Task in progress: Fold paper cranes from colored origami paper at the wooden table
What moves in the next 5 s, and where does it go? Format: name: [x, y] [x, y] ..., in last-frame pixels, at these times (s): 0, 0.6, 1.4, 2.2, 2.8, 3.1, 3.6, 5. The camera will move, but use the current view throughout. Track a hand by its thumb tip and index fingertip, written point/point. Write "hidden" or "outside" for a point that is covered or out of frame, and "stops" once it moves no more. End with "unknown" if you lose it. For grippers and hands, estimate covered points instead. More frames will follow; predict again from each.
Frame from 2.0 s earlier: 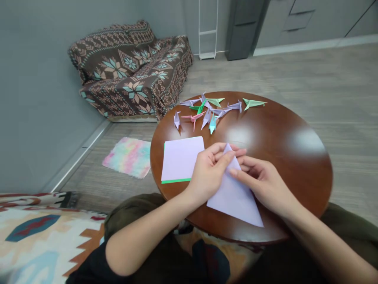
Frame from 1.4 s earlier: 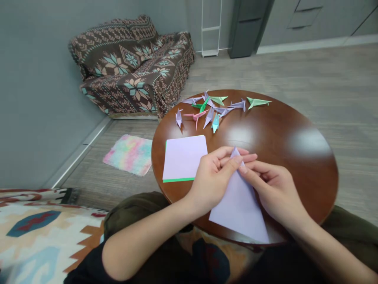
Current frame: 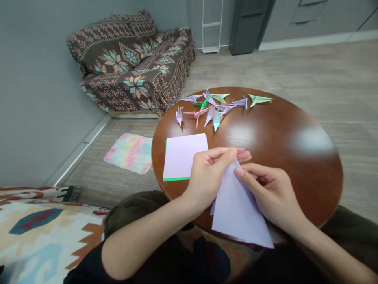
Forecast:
lavender folded paper triangle: [238, 208] [249, 209] [253, 221] [262, 215] [236, 206] [237, 213] [242, 229] [252, 230]
left hand: [242, 146]/[245, 152] [256, 159]/[248, 167] [252, 156]/[244, 162] [257, 176]/[251, 173] [251, 174]/[257, 165] [248, 175]/[256, 170] [257, 176]/[248, 173] [260, 166]/[248, 169]
right hand: [234, 171]/[231, 185] [238, 167]/[237, 176] [241, 169]/[242, 175] [255, 160]/[257, 167] [250, 169]/[255, 176] [251, 169]/[258, 177] [239, 178]/[249, 185] [241, 175]/[249, 182]

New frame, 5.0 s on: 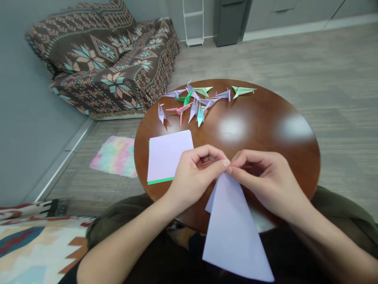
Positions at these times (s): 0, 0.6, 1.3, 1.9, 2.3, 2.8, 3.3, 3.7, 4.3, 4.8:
lavender folded paper triangle: [232, 230] [224, 218] [222, 219] [230, 217] [237, 212] [262, 235] [272, 240] [267, 237] [262, 231] [237, 184]
left hand: [238, 162]/[228, 166] [245, 171]/[231, 175] [243, 172]/[234, 176] [242, 171]/[231, 173] [243, 168]/[230, 170] [219, 174]/[219, 178] [203, 164]/[203, 168] [217, 176]/[219, 178] [224, 170]/[220, 173] [215, 151]/[209, 155]
right hand: [222, 173]/[231, 179] [231, 158]/[236, 164] [231, 161]/[239, 167] [232, 156]/[235, 160] [229, 159]/[232, 163] [225, 177]/[227, 182] [226, 182]/[228, 186] [226, 178]/[228, 184] [227, 175]/[228, 179] [248, 143]/[241, 151]

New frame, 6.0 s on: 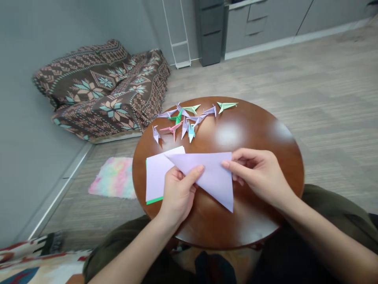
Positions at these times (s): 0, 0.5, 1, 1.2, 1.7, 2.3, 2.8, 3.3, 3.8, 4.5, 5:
lavender folded paper triangle: [209, 173] [210, 173] [209, 175] [209, 176] [208, 175] [209, 178] [208, 179] [209, 190] [223, 218] [222, 235] [221, 244]
left hand: [206, 165]/[203, 162] [207, 165]/[203, 162] [204, 164]/[201, 163] [204, 163]/[200, 163] [204, 163]/[200, 163] [198, 159]/[194, 159] [169, 148]/[171, 148] [191, 157]/[192, 161] [204, 165]/[204, 169] [229, 190]/[220, 197] [234, 198]/[220, 205]
right hand: [220, 164]/[227, 171] [221, 163]/[228, 172] [219, 165]/[229, 175] [218, 165]/[227, 175] [218, 167]/[227, 176] [213, 174]/[218, 181] [214, 177]/[226, 188] [214, 195]/[225, 203] [214, 195]/[232, 208] [213, 188]/[219, 190] [215, 180]/[228, 192]

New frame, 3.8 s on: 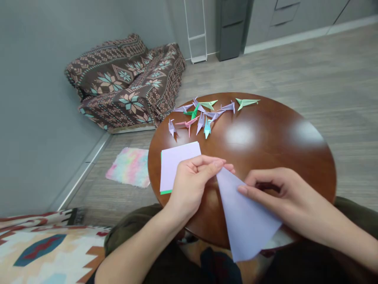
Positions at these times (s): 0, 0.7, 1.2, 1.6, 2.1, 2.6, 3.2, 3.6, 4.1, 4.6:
lavender folded paper triangle: [244, 216] [241, 233] [241, 242] [241, 240] [241, 237] [235, 235] [242, 220] [241, 221] [237, 218] [233, 206]
left hand: [225, 160]/[225, 164] [252, 189]/[239, 194] [257, 197]/[239, 203] [254, 194]/[237, 199] [254, 191]/[236, 199] [253, 190]/[235, 198] [239, 173]/[231, 179] [233, 170]/[231, 172] [232, 172]/[229, 174] [237, 171]/[236, 179]
right hand: [234, 192]/[252, 208] [234, 185]/[238, 187] [236, 177]/[249, 191] [231, 185]/[241, 189] [231, 185]/[240, 190] [230, 181]/[239, 187] [229, 184]/[239, 196] [231, 185]/[244, 202] [230, 186]/[243, 202] [232, 176]/[238, 189]

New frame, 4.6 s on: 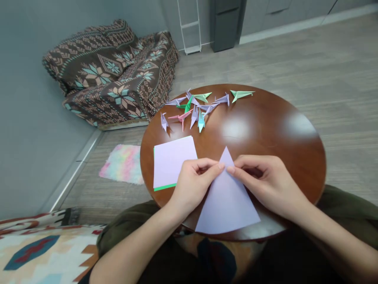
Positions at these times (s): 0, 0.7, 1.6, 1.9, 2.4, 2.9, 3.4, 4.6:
lavender folded paper triangle: [227, 200] [214, 225] [244, 199] [264, 190] [241, 172] [249, 169] [250, 168] [244, 178]
left hand: [230, 165]/[229, 174] [236, 192]/[230, 202] [231, 170]/[217, 176] [219, 171]/[216, 179] [220, 199]/[220, 180] [234, 203]/[229, 177] [236, 202]/[223, 178] [268, 216]/[262, 181]
right hand: [226, 171]/[231, 183] [237, 186]/[238, 191] [236, 179]/[242, 182] [238, 168]/[239, 175] [238, 158]/[235, 161] [249, 203]/[248, 177] [279, 209]/[297, 181] [280, 170]/[265, 156]

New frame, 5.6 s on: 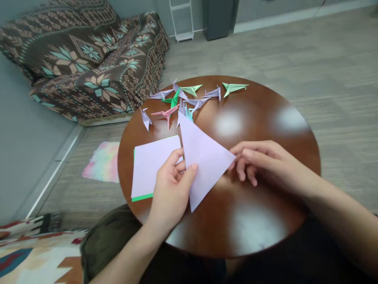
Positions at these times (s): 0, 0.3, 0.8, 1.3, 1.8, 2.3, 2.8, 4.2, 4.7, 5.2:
lavender folded paper triangle: [202, 159] [202, 171] [200, 171] [200, 171] [200, 171] [200, 171] [216, 173] [219, 182] [222, 181] [221, 178]
left hand: [202, 163]/[196, 150] [211, 175]/[206, 167] [211, 176]/[206, 172] [210, 176]/[206, 172] [211, 176]/[207, 172] [211, 176]/[207, 172] [230, 195]/[235, 178] [218, 186]/[208, 171] [218, 185]/[221, 173] [221, 194]/[239, 173]
right hand: [236, 153]/[229, 165] [218, 185]/[231, 188] [216, 181]/[229, 188] [216, 182]/[229, 187] [216, 182]/[229, 187] [219, 178]/[230, 184] [233, 174]/[241, 180] [236, 174]/[245, 184] [242, 160]/[252, 163] [243, 168]/[247, 170]

